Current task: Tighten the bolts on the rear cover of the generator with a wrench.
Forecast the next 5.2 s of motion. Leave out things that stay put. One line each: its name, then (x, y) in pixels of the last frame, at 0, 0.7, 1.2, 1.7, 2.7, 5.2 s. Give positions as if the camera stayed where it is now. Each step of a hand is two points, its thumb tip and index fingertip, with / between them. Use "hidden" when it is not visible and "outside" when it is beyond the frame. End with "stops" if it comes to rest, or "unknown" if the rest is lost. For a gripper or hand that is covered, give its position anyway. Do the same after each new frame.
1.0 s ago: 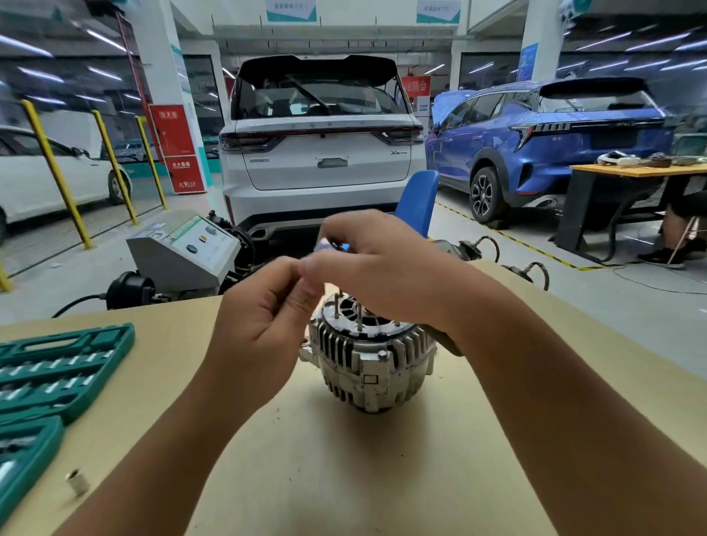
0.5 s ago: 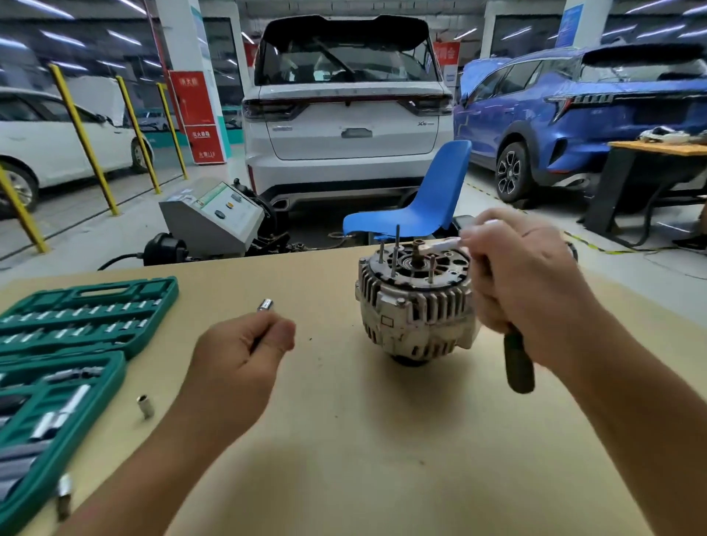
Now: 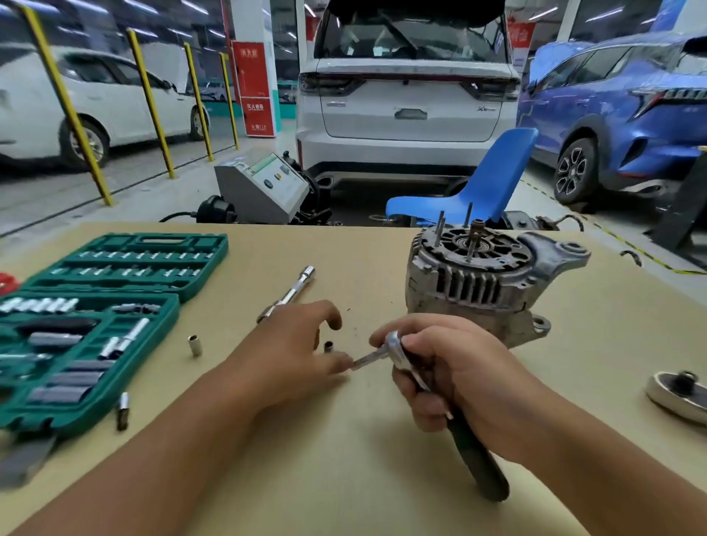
silver alternator (generator): (481, 282) (481, 282) (481, 282) (485, 290) (470, 316) (400, 262)
ratchet wrench with dark handle: (450, 416) (396, 433) (360, 455) (360, 455) (360, 455) hidden
thin chrome extension bar: (370, 358) (324, 353) (286, 349) stops
left hand: (354, 358)/(343, 331) (286, 319)/(283, 312) (304, 302)/(298, 309) (460, 231)/(447, 282) (429, 268)/(432, 274) (427, 291)/(461, 295)
right hand: (407, 349)/(370, 351) (359, 364)/(352, 332) (363, 365)/(358, 312) (583, 220)/(539, 254) (499, 296)/(450, 301) (511, 282)/(510, 222)

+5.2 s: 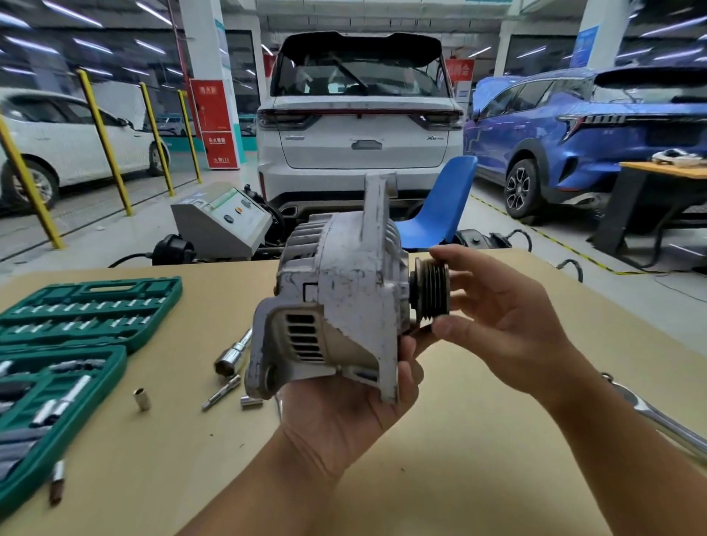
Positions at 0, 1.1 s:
silver alternator (generator): (337, 298) (388, 314)
left hand: (365, 324)/(403, 322) (361, 274)/(388, 287)
right hand: (431, 312)/(431, 255) (417, 290)/(396, 287)

